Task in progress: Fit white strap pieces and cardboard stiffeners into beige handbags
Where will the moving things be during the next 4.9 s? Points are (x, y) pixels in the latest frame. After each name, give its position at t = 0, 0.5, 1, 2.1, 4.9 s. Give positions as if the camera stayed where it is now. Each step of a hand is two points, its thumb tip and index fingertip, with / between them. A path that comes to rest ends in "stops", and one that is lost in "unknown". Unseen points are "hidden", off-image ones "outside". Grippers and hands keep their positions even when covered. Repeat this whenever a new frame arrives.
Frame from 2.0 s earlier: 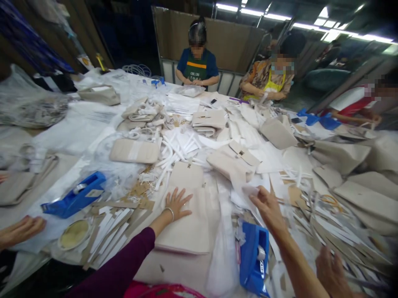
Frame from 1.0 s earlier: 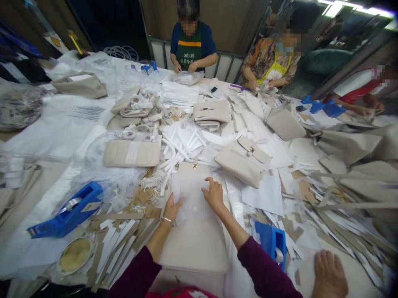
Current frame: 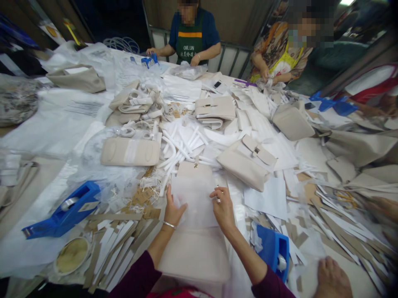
thin translucent white sheet: (195, 204) (192, 205) (191, 206) (196, 212) (197, 211)
right hand: (219, 203)/(211, 198) (196, 207)/(191, 196) (193, 212)/(190, 197) (200, 201)/(207, 194) (309, 159)/(310, 155)

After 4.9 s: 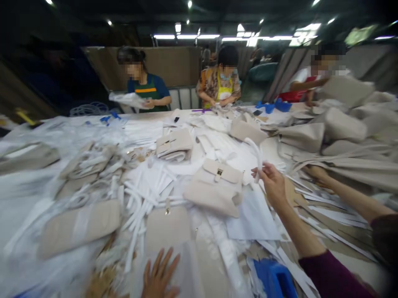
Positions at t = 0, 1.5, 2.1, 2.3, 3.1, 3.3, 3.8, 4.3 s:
beige handbag with gold clasp: (174, 269) (174, 269) outside outside outside outside outside outside
white foam tube: (257, 156) (168, 254) (172, 251) (172, 251) hidden hidden hidden hidden
left hand: (176, 289)/(179, 259) outside/(165, 257) outside/(166, 259) outside/(166, 260) outside/(154, 277) outside/(154, 279) outside/(148, 280) outside/(161, 279)
right hand: (257, 173)/(257, 167) (169, 257)/(169, 255) (163, 218)/(169, 213) (156, 237)/(162, 230) outside outside outside outside

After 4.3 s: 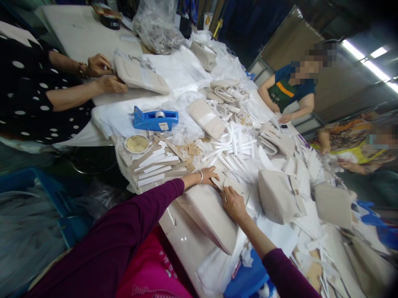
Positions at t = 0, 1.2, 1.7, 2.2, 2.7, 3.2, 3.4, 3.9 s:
left hand: (216, 188)/(218, 180) (213, 191)/(219, 169) (211, 190)/(220, 172) (208, 186)/(219, 171) (208, 185)/(219, 172) (210, 185)/(220, 174) (210, 186)/(219, 173) (214, 186)/(219, 177)
right hand: (223, 194)/(223, 194) (222, 197)/(227, 201) (222, 198)/(221, 200) (218, 194)/(216, 197) (224, 195)/(222, 194) (228, 194)/(225, 195) (229, 194)/(227, 195) (229, 196)/(225, 198)

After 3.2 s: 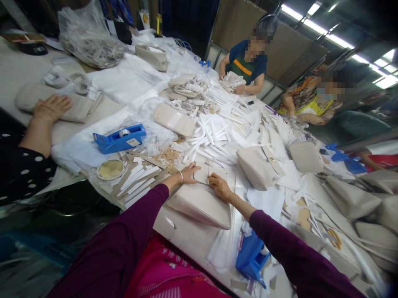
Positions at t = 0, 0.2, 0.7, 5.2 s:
beige handbag with gold clasp: (203, 199) (204, 200) (203, 199) (166, 116)
right hand: (212, 185)/(210, 187) (212, 185)/(211, 186) (213, 187)/(210, 190) (199, 105)/(201, 104)

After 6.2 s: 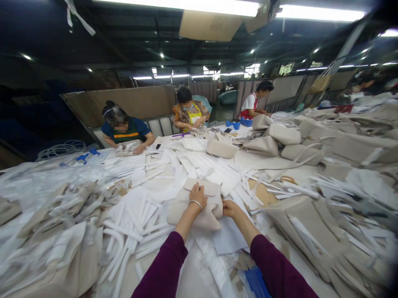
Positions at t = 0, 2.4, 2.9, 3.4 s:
beige handbag with gold clasp: (196, 206) hidden outside outside

